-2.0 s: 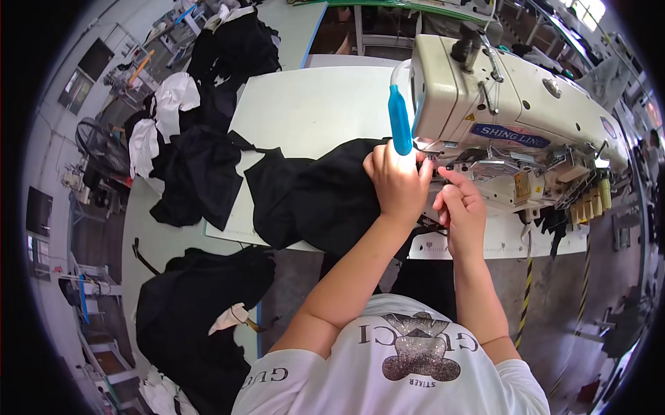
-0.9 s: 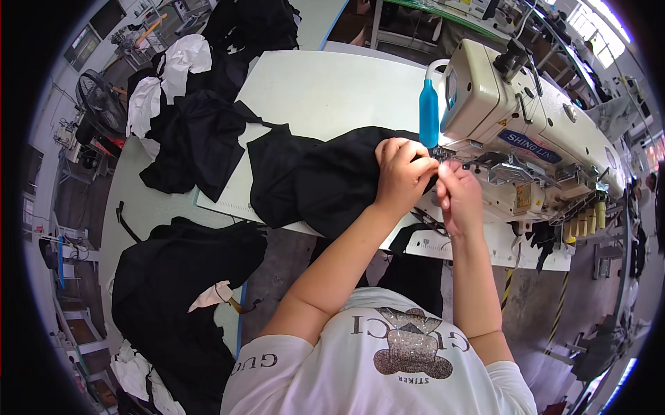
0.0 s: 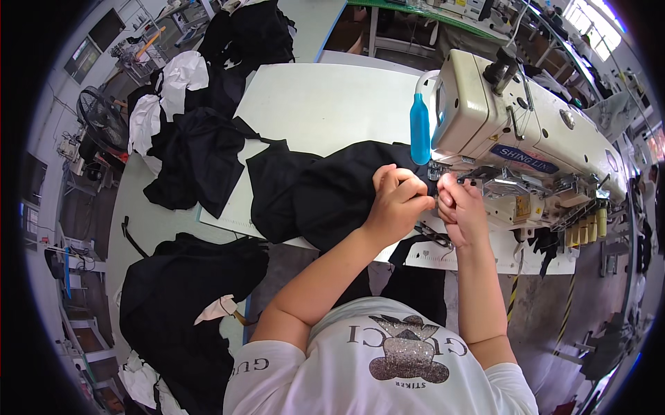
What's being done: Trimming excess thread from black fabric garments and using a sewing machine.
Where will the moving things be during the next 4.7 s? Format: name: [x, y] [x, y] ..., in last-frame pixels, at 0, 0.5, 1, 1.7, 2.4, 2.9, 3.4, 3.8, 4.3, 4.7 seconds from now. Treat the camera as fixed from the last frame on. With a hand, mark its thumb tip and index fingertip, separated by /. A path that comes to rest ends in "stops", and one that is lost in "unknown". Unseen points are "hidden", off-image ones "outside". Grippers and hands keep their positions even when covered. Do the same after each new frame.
black fabric garment piece: [341, 192] [339, 187] [340, 187] [366, 205] [359, 197] [361, 200] [359, 203] [365, 200] [360, 206] [358, 201]
metal thread snips: [432, 234] [432, 234] [432, 234] [432, 234] [432, 234] [428, 227] [427, 236] [427, 227] [411, 186] [407, 181]
left hand: [424, 204]/[427, 207] [414, 152]/[415, 145] [421, 156]/[417, 143] [412, 135]/[407, 131] [396, 125]/[391, 124] [395, 129]/[391, 130] [395, 133]/[389, 132] [386, 137]/[383, 138] [382, 140]/[380, 142] [367, 129]/[370, 132]
right hand: [444, 179]/[442, 190] [423, 226]/[433, 234] [422, 220]/[429, 229] [417, 209]/[420, 209] [436, 194]/[433, 182] [430, 243]/[430, 238] [434, 249]/[434, 235] [425, 225]/[415, 223] [411, 173]/[396, 171] [407, 174]/[391, 173]

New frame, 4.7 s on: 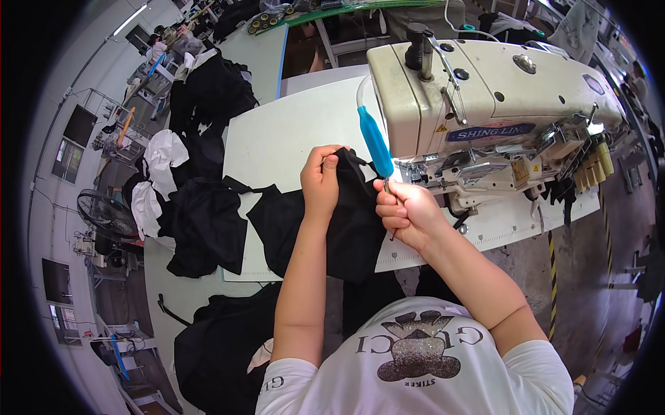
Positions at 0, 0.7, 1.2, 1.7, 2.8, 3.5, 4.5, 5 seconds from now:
black fabric garment piece: [353, 223] [363, 240] [353, 251] [353, 281] [362, 315] [370, 317] [365, 318] [375, 315]
metal thread snips: [388, 192] [419, 238] [400, 256] [402, 321] [387, 310] [394, 308] [386, 301] [399, 295]
left hand: [337, 153]/[342, 153] [361, 190]/[365, 177] [341, 259]/[341, 240] [336, 288]/[330, 310] [355, 306]/[354, 314] [357, 305]/[356, 313] [348, 295]/[360, 292] [361, 299]/[366, 293]
right hand: [391, 181]/[375, 185] [401, 233]/[398, 234] [378, 250]/[380, 241] [385, 285]/[389, 281] [383, 313]/[388, 286] [386, 308]/[398, 292] [382, 300]/[390, 276] [389, 295]/[402, 279]

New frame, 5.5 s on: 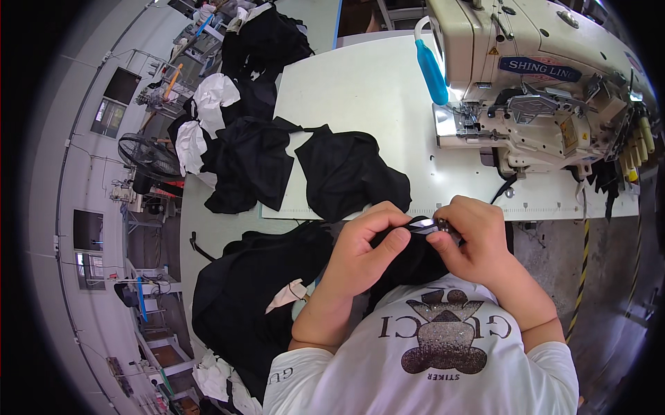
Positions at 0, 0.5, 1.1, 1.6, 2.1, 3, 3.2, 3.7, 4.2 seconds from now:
black fabric garment piece: [414, 259] [413, 260] [403, 255] [414, 252] [390, 261] [406, 245] [409, 244] stops
metal thread snips: [430, 225] [452, 213] hidden hidden [432, 261] [428, 254] [420, 257] [420, 259] [435, 243]
left hand: [409, 234]/[411, 231] [403, 239]/[409, 238] [368, 274]/[368, 278] [383, 258]/[380, 258] [385, 273]/[383, 280] [387, 258]/[390, 260] [391, 260]/[392, 261] [396, 262]/[391, 264] [399, 259]/[396, 256]
right hand: [425, 237]/[443, 222] [429, 249]/[426, 226] [443, 265]/[445, 269] [447, 265]/[448, 267] [404, 277]/[400, 257] [436, 258]/[433, 251] [426, 264]/[428, 256] [423, 267]/[426, 260] [439, 254]/[436, 257]

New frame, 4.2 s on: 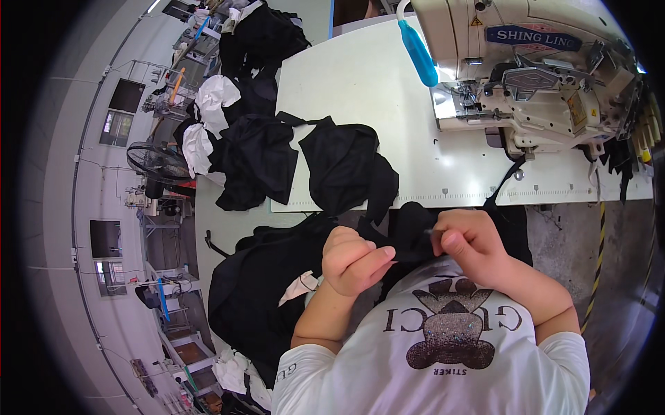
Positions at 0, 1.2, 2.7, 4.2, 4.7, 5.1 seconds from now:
black fabric garment piece: [410, 239] [417, 272] [382, 283] [309, 289] [189, 332] [155, 321]
metal thread snips: [434, 233] [426, 240] [414, 218] [250, 223] [153, 222] [72, 210]
left hand: [400, 250]/[394, 247] [412, 264]/[415, 243] [371, 276]/[375, 259] [269, 326]/[258, 329] [150, 300]/[128, 279] [273, 243]/[253, 241]
right hand: [438, 245]/[437, 248] [437, 237]/[441, 233] [409, 243]/[390, 218] [252, 271]/[217, 242] [177, 260]/[177, 246] [98, 237]/[96, 210]

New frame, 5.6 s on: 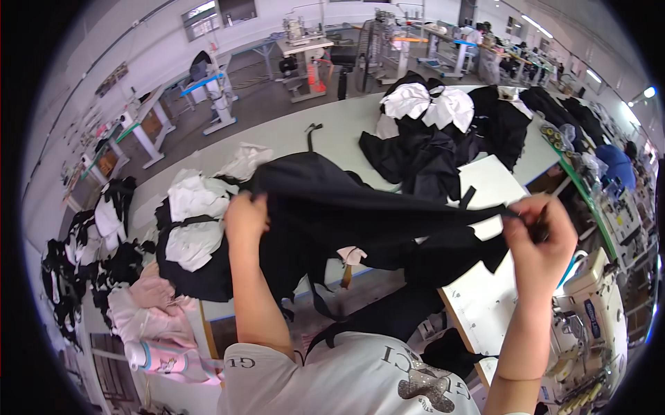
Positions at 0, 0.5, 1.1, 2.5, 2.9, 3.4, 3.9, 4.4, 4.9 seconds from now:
black fabric garment piece: [348, 207] [262, 252] [335, 187] [326, 258] stops
black fabric garment piece: [447, 257] [447, 257] [447, 257] [431, 201] [501, 195] [505, 290] [554, 253] [556, 262] hidden
metal thread snips: [537, 228] [447, 252] [427, 238] [434, 247] [451, 291] [409, 245] [496, 224] [526, 245] [517, 231]
left hand: [264, 193]/[260, 206] [247, 181]/[256, 165] [330, 220]/[331, 220] [399, 257]/[400, 241] [407, 208]/[411, 217] [466, 207]/[465, 204] [343, 70]/[333, 102] [315, 47]/[303, 57] [491, 233]/[485, 226]
right hand: [510, 221]/[516, 210] [437, 252]/[439, 246] [414, 244]/[413, 242] [418, 264]/[421, 252] [434, 295]/[433, 281] [392, 267]/[393, 260] [480, 235]/[483, 230] [513, 263]/[513, 256] [501, 247]/[503, 240]

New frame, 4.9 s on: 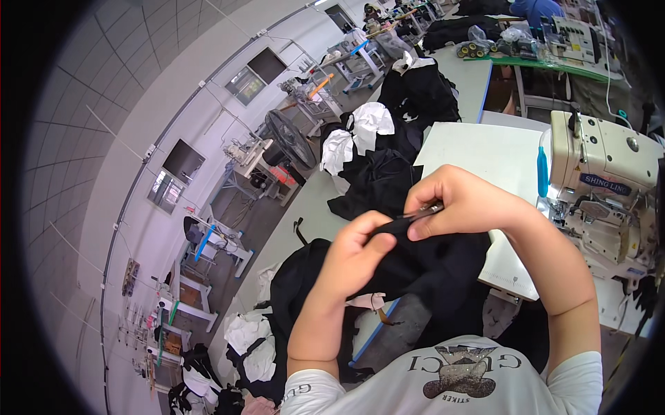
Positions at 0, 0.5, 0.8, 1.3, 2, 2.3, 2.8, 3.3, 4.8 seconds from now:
black fabric garment piece: [426, 265] [367, 254] [354, 254] [346, 261] [339, 262] [358, 256] [375, 255] [379, 248] [305, 345]
metal thread snips: [424, 212] [446, 207] [454, 200] [450, 236] [474, 236] [482, 229] [499, 195] [506, 169] [446, 288]
left hand: [396, 236]/[396, 231] [265, 236]/[280, 234] [236, 233]/[257, 235] [245, 226]/[260, 220] [202, 241]/[210, 227] [210, 236]/[215, 233] [239, 246]/[249, 238] [268, 252]/[279, 243] [289, 302]/[274, 294]
right hand: [417, 238]/[417, 229] [444, 222]/[446, 218] [454, 210]/[453, 209] [448, 262]/[446, 252] [467, 262]/[471, 250] [472, 251]/[471, 241] [484, 216]/[479, 221] [497, 183]/[493, 191] [433, 285]/[434, 282]

